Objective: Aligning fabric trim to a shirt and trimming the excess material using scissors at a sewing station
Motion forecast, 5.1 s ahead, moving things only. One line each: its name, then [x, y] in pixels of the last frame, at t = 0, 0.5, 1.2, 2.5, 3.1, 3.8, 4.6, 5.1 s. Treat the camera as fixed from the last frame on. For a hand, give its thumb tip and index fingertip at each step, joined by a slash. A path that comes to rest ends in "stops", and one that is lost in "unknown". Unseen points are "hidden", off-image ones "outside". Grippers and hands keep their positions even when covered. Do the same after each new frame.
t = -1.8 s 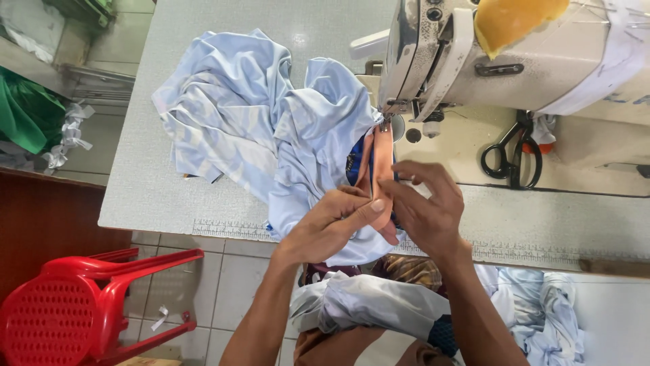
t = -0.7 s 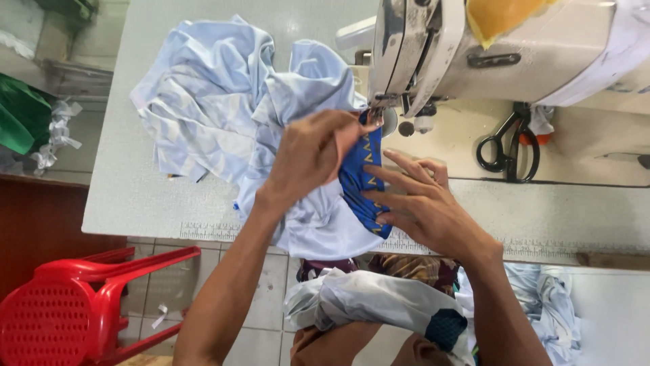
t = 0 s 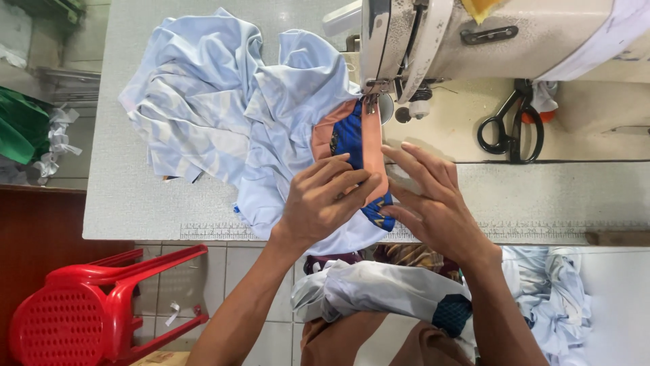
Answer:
light blue shirt: [254, 122] [249, 126] [256, 119] [243, 101] [250, 143] [251, 135] [254, 130] [258, 128]
peach fabric collar trim: [373, 147] [369, 150] [369, 144] [361, 138] [362, 159] [360, 170] [367, 154] [374, 156]
left hand: [372, 183]/[375, 185] [367, 189]/[374, 168] [365, 180]/[369, 166] [278, 150]/[276, 147] [378, 190]/[369, 152] [342, 200]/[326, 224] [361, 168]/[370, 172] [370, 175]/[372, 183]
right hand: [377, 210]/[379, 186] [379, 210]/[375, 186] [375, 219]/[372, 180] [355, 197]/[355, 175] [374, 264]/[379, 252] [378, 224]/[376, 215] [377, 192]/[379, 177] [379, 208]/[378, 193]

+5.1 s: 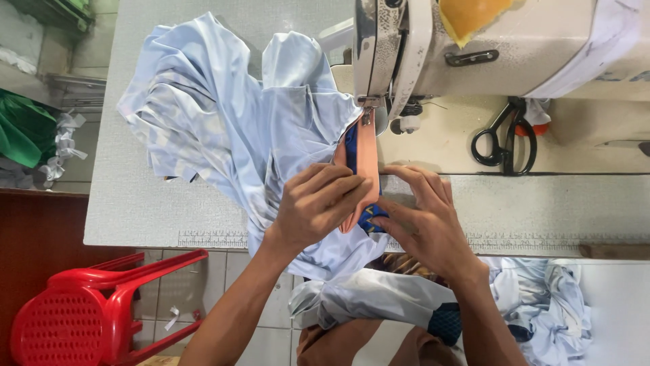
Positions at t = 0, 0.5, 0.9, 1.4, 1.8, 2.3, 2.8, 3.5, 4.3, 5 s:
light blue shirt: [254, 137] [249, 141] [246, 145] [247, 135] [251, 128] [247, 112] [247, 107] [247, 157] [228, 143] [235, 134]
peach fabric collar trim: [367, 165] [367, 165] [365, 172] [364, 167] [365, 162] [363, 144] [360, 141] [357, 169] [365, 157] [361, 174]
left hand: [361, 184]/[364, 192] [365, 209]/[374, 183] [367, 220]/[366, 192] [368, 218]/[362, 192] [364, 204]/[360, 181] [353, 178]/[362, 149] [336, 161]/[330, 143] [352, 262]/[343, 260] [306, 177]/[313, 177] [304, 170]/[301, 167]
right hand: [373, 216]/[372, 201] [373, 223]/[374, 212] [376, 224]/[374, 218] [377, 230]/[377, 221] [373, 224]/[370, 209] [366, 201]/[361, 175] [365, 206]/[362, 191] [368, 251]/[358, 242] [355, 220]/[338, 184] [340, 236]/[330, 235]

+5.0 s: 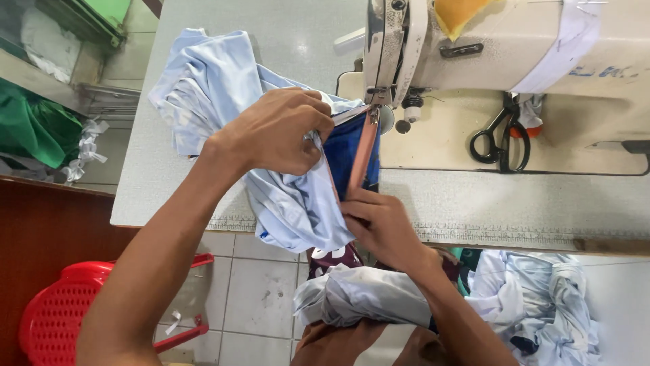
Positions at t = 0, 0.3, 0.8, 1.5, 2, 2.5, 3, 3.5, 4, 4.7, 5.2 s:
light blue shirt: [254, 117] [260, 116] [266, 123] [270, 127] [266, 127] [266, 127] [271, 123] [263, 125] [263, 123] [264, 117] [264, 100]
peach fabric collar trim: [363, 158] [376, 172] [371, 153] [360, 145] [364, 134] [364, 146] [373, 153] [370, 157] [369, 155] [366, 144] [367, 132]
left hand: [312, 152]/[310, 149] [345, 158]/[328, 158] [368, 180]/[354, 181] [349, 167]/[353, 163] [343, 156]/[350, 153] [361, 166]/[360, 174] [375, 183]/[369, 185] [368, 198]/[369, 176] [367, 200]/[368, 180] [361, 179]/[362, 164] [358, 153]/[365, 136]
right hand: [342, 215]/[333, 214] [368, 234]/[367, 227] [363, 199]/[356, 193] [376, 212]/[368, 204] [383, 213]/[371, 217] [382, 215]/[379, 178] [376, 217]/[379, 195] [379, 218]/[378, 201] [377, 213]/[378, 203] [376, 205]/[368, 190] [373, 185]/[370, 164]

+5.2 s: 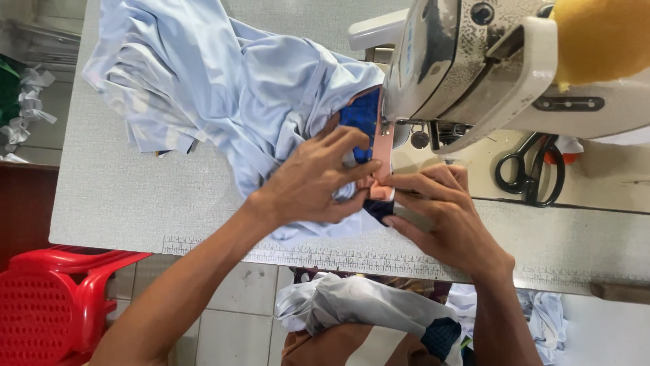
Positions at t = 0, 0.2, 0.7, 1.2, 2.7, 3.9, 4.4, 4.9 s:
light blue shirt: [249, 107] [248, 97] [259, 117] [269, 147] [267, 148] [257, 156] stops
peach fabric collar trim: [382, 158] [385, 151] [386, 194] [401, 181] [365, 172] [397, 177] [398, 188] [397, 192]
left hand: [369, 185]/[381, 169] [369, 178]/[382, 164] [280, 246]/[294, 226] [248, 222]/[247, 182] [346, 173]/[356, 153] [379, 204]/[396, 193] [402, 228]/[402, 233] [410, 242]/[402, 247]
right hand: [384, 222]/[381, 195] [382, 226]/[380, 193] [386, 248]/[386, 208] [391, 254]/[392, 215] [401, 239]/[401, 227] [391, 250]/[383, 228] [395, 246]/[397, 234] [394, 246]/[398, 243]

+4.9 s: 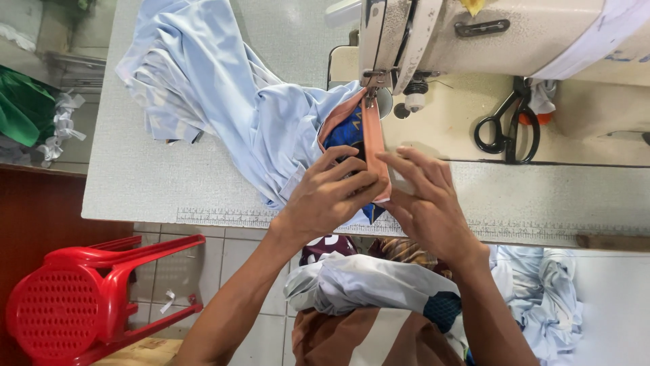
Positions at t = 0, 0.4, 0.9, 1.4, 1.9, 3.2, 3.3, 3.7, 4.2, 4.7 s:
light blue shirt: [248, 114] [249, 113] [245, 110] [242, 86] [237, 73] [248, 126] [249, 125] [258, 127] [252, 126] [252, 123]
peach fabric collar trim: [374, 144] [373, 145] [366, 141] [364, 124] [363, 114] [371, 153] [373, 152] [374, 154] [362, 150] [364, 144]
left hand: [384, 182]/[378, 188] [373, 187]/[373, 169] [367, 189]/[364, 170] [359, 162]/[359, 143] [337, 152]/[330, 118] [353, 186]/[320, 191] [360, 173]/[352, 167] [366, 149]/[366, 150] [351, 135]/[363, 127] [365, 131]/[366, 104]
right hand: [377, 199]/[382, 196] [380, 198]/[377, 194] [373, 202]/[374, 190] [364, 182]/[373, 166] [362, 180]/[365, 150] [363, 227]/[365, 225] [365, 223]/[366, 222] [383, 167]/[385, 166] [374, 199]/[370, 171] [382, 204]/[364, 162]

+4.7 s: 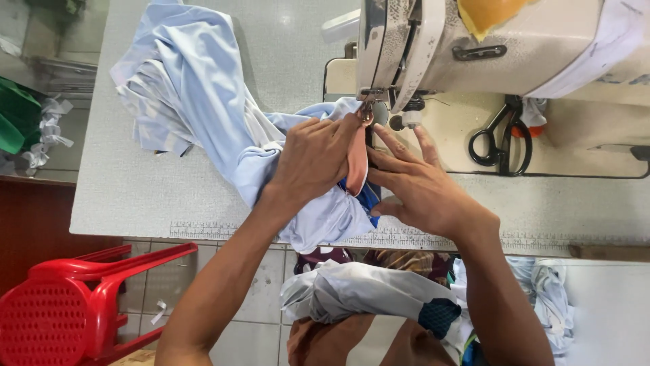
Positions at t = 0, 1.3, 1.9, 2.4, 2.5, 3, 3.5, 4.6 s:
light blue shirt: [244, 137] [243, 138] [243, 128] [237, 117] [237, 113] [240, 96] [228, 109] [245, 161]
peach fabric collar trim: [356, 158] [367, 152] [363, 150] [362, 141] [362, 137] [362, 128] [360, 136] [371, 180]
left hand: [358, 145]/[358, 119] [371, 179]/[371, 182] [361, 181]/[357, 162] [357, 168]/[355, 147] [358, 163]/[357, 141] [358, 152]/[358, 124] [311, 193]/[285, 193] [374, 231]/[360, 229]
right hand: [376, 217]/[356, 175] [373, 213]/[366, 189] [363, 210]/[367, 193] [361, 203]/[363, 177] [361, 199]/[364, 175] [360, 188]/[362, 156] [363, 197]/[359, 158] [373, 267]/[367, 266]

